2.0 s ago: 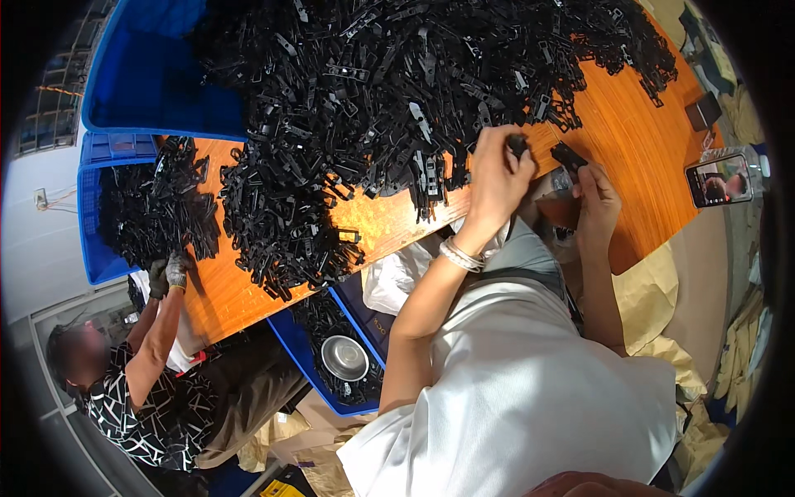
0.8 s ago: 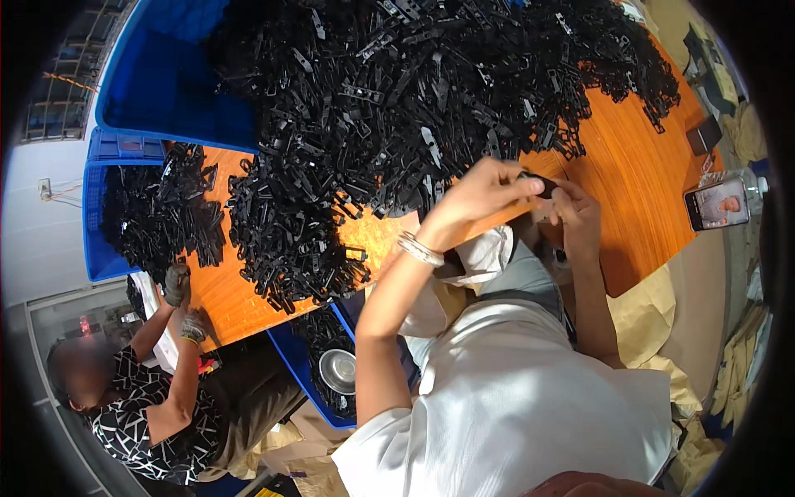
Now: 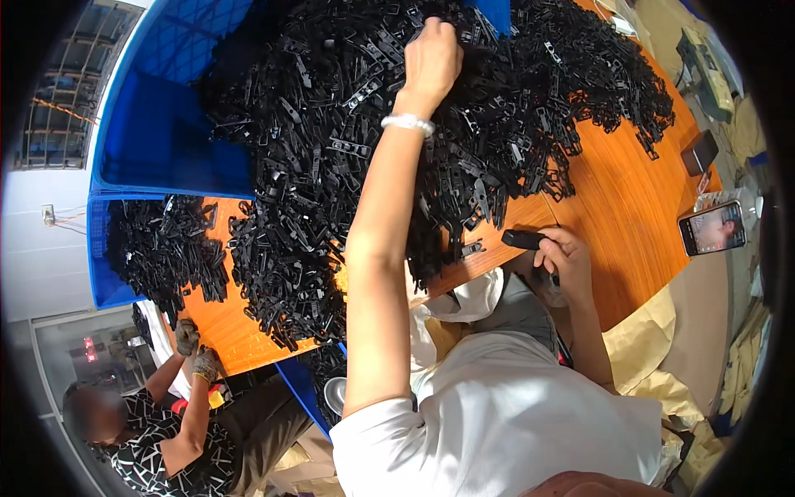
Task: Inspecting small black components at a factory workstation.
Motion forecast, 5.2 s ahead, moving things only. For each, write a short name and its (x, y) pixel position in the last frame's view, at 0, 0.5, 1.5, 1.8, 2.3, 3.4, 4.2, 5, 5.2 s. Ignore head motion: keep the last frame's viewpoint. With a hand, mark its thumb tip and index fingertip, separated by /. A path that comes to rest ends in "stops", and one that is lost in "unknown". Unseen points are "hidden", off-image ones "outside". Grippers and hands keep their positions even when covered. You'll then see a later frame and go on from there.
black plastic buckle clip: (527, 240) (529, 237) (475, 288) hidden hidden hidden hidden hidden hidden
black plastic base plate: hidden (505, 217) (467, 283) hidden hidden hidden hidden hidden hidden
black plastic buckle clip: hidden hidden hidden hidden (561, 187) (504, 257) (524, 244) (472, 268) (473, 270)
black plastic loop: hidden hidden hidden hidden (343, 243) (493, 261) hidden hidden hidden
black plastic lever plate: hidden hidden hidden hidden hidden hidden (408, 261) (444, 269) (449, 277)
left hand: (454, 43)/(445, 38) (488, 229)/(496, 203) (441, 286)/(441, 269) (356, 251)/(352, 234) (355, 252)/(348, 247) (494, 269)/(491, 245) (419, 264)/(413, 263) (444, 281)/(439, 271) (456, 284)/(456, 276)
right hand: (543, 240)/(535, 236) (547, 239)/(538, 225) (492, 279)/(484, 265) (467, 299)/(460, 288) (561, 189)/(566, 180) (517, 270)/(512, 261) (539, 251)/(535, 244) (494, 264)/(484, 265) (491, 266)/(484, 270)

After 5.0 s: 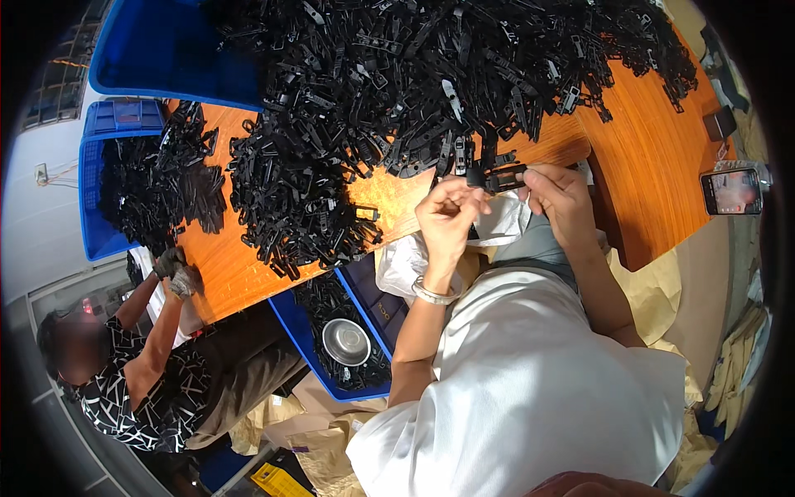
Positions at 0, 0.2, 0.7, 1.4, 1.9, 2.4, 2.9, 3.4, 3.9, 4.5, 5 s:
black plastic buckle clip: (507, 179) (508, 181) (508, 182) (517, 178) (550, 166) (540, 165) (508, 220) (520, 184) (505, 199) hidden hidden
black plastic lever plate: (476, 178) (480, 189) (494, 183) (497, 176) hidden hidden hidden hidden hidden hidden hidden
black plastic base plate: hidden hidden hidden hidden hidden (438, 21) (489, 146) (499, 174) (500, 193) hidden hidden
left hand: (475, 192)/(470, 180) (487, 196)/(488, 188) (481, 177)/(498, 188) (519, 182)/(515, 191) (445, 43)/(438, 42) (442, 30)/(424, 35) (495, 147)/(494, 130) (511, 194)/(500, 160) (505, 216)/(499, 182) (368, 168)/(362, 173) (364, 199)/(356, 194)
right hand: (530, 175)/(519, 177) (528, 176)/(519, 182) (528, 181)/(522, 184) (533, 185)/(526, 172) (570, 167)/(559, 167) (561, 168)/(552, 164) (531, 209)/(519, 194) (539, 186)/(531, 175) (529, 199)/(519, 175) (511, 212)/(502, 207) (609, 108)/(618, 101)

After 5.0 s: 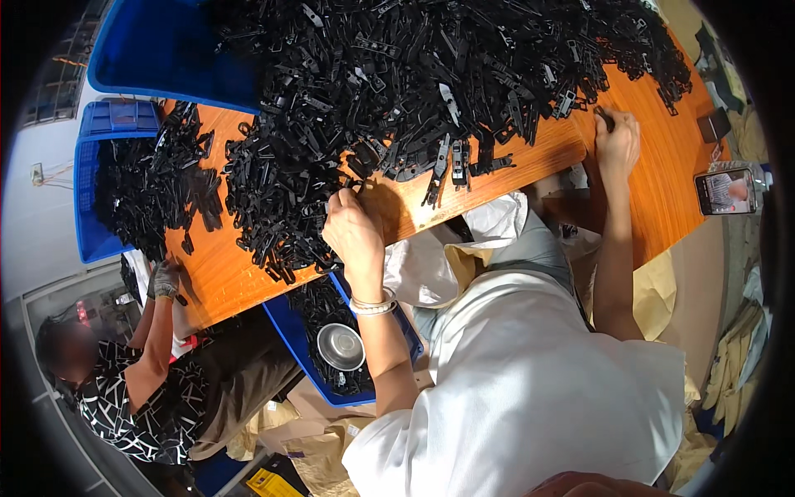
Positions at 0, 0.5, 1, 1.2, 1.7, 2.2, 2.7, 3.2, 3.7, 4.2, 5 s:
black plastic buckle clip: (605, 118) (498, 197) (531, 169) (527, 170) (514, 169) (499, 178) (521, 157) (523, 171) (511, 163) (514, 174) (479, 204)
black plastic loop: (353, 188) (483, 200) hidden hidden hidden hidden hidden hidden hidden hidden hidden
black plastic lever plate: hidden hidden (478, 142) (484, 142) (492, 166) (482, 180) hidden hidden hidden hidden hidden
black plastic base plate: hidden hidden hidden hidden hidden hidden hidden hidden (430, 39) (494, 158) (471, 199)
left hand: (361, 202)/(352, 197) (483, 215)/(481, 183) (489, 158)/(480, 153) (487, 155)/(478, 152) (489, 181)/(484, 176) (505, 190)/(504, 184) (491, 125)/(494, 123) (449, 48)/(448, 46) (439, 61)/(429, 30) (500, 181)/(502, 161) (483, 223)/(480, 196)
right hand: (604, 111)/(612, 104) (520, 205)/(513, 193) (545, 185)/(538, 171) (544, 175)/(537, 169) (537, 165)/(524, 171) (522, 184)/(519, 181) (542, 167)/(535, 162) (543, 175)/(538, 179) (532, 165)/(524, 162) (536, 180)/(534, 167) (504, 203)/(490, 180)

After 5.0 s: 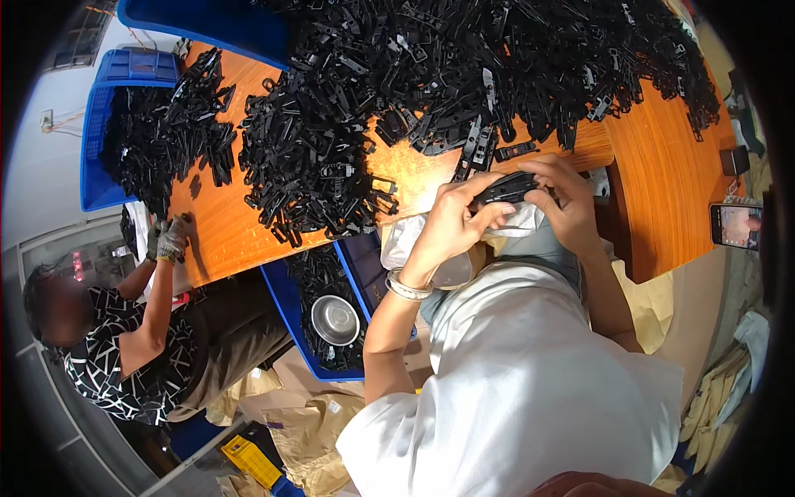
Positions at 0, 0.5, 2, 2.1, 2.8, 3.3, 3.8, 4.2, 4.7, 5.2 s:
black plastic buckle clip: hidden hidden (616, 131) (622, 137) (550, 178) (576, 174) (549, 177) (537, 178) (548, 170) (567, 168)
black plastic loop: hidden hidden (365, 128) (374, 125) (535, 176) hidden hidden hidden hidden hidden
black plastic lever plate: (515, 150) (515, 150) (515, 150) (515, 150) (515, 150) (521, 149) (526, 180) (522, 176) (538, 167) hidden
left hand: (509, 209)/(509, 183) (504, 212)/(505, 184) (374, 125)/(358, 124) (385, 127)/(366, 119) (543, 196)/(537, 160) (513, 166)/(509, 148) (529, 189)/(523, 169) (538, 182)/(533, 184) (559, 182)/(550, 191) (488, 23)/(485, 15)
right hand: (532, 193)/(522, 167) (525, 194)/(517, 174) (632, 126)/(627, 133) (640, 128)/(634, 134) (567, 196)/(560, 183) (585, 185)/(581, 176) (566, 179)/(561, 178) (552, 192)/(553, 192) (565, 183)/(561, 176) (587, 177)/(580, 173)

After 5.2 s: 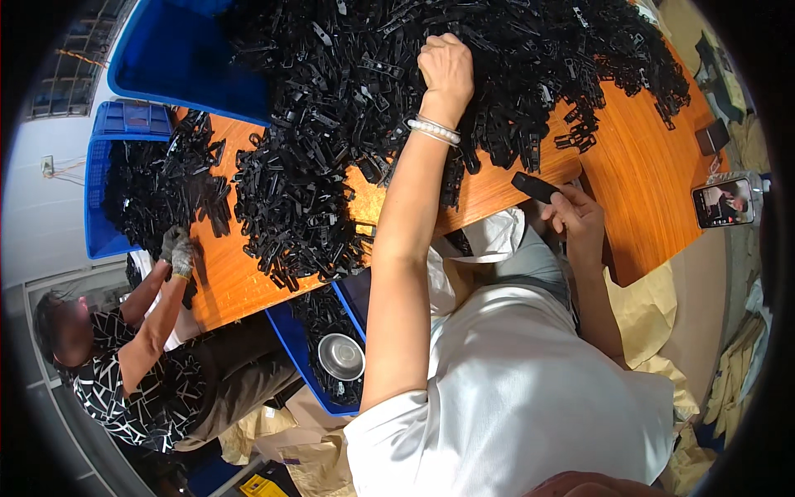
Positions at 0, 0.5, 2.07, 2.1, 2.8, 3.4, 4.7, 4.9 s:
black plastic buckle clip: (537, 188) (528, 181) (491, 217) (488, 219) hidden hidden hidden hidden
black plastic base plate: hidden (432, 54) (483, 213) (482, 215) hidden hidden hidden hidden
black plastic buckle clip: hidden hidden hidden hidden hidden (584, 137) (521, 197) (519, 198)
left hand: (448, 57)/(444, 50) (433, 70)/(427, 65) (494, 232)/(494, 209) (491, 234)/(493, 212) (368, 178)/(366, 176) (427, 178)/(415, 160) (457, 198)/(451, 198) (457, 197)/(447, 196)
right hand: (557, 193)/(550, 190) (548, 187)/(541, 182) (511, 214)/(501, 195) (510, 216)/(501, 197) (536, 208)/(531, 204) (588, 140)/(600, 139) (534, 205)/(533, 192) (531, 203)/(529, 194)

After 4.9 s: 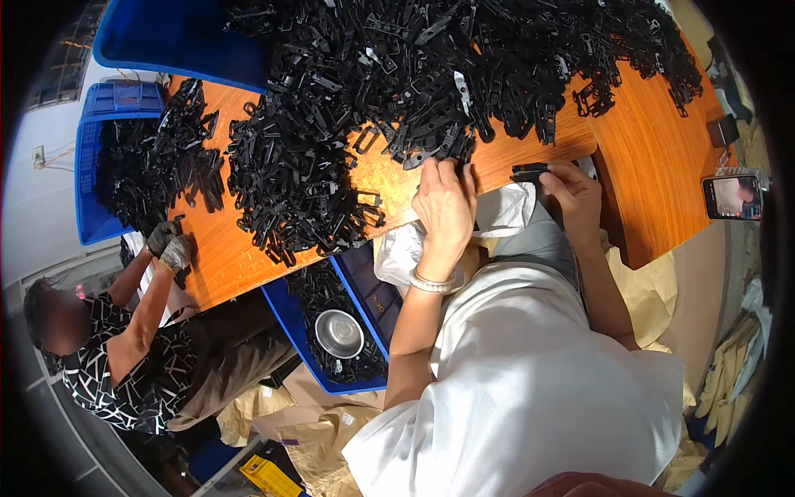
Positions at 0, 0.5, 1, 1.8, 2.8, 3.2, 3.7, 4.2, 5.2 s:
black plastic buckle clip: (530, 171) (511, 167) (519, 160) (500, 187) (525, 160) (527, 156) (518, 164) (500, 179) hidden
black plastic lever plate: hidden (448, 169) (481, 152) (484, 189) hidden hidden hidden hidden hidden
black plastic base plate: hidden hidden hidden hidden hidden (475, 111) (502, 150) (492, 172) hidden
left hand: (466, 167)/(456, 166) (453, 175)/(443, 175) (468, 173)/(466, 158) (509, 191)/(510, 195) (462, 37)/(452, 39) (473, 115)/(468, 83) (505, 179)/(503, 142) (498, 193)/(493, 167) (394, 145)/(384, 142)
right hand: (543, 177)/(541, 167) (527, 173)/(522, 171) (537, 165)/(533, 160) (523, 187)/(522, 181) (548, 167)/(540, 162) (552, 159)/(543, 146) (540, 172)/(537, 148) (525, 178)/(519, 154) (588, 112)/(592, 109)

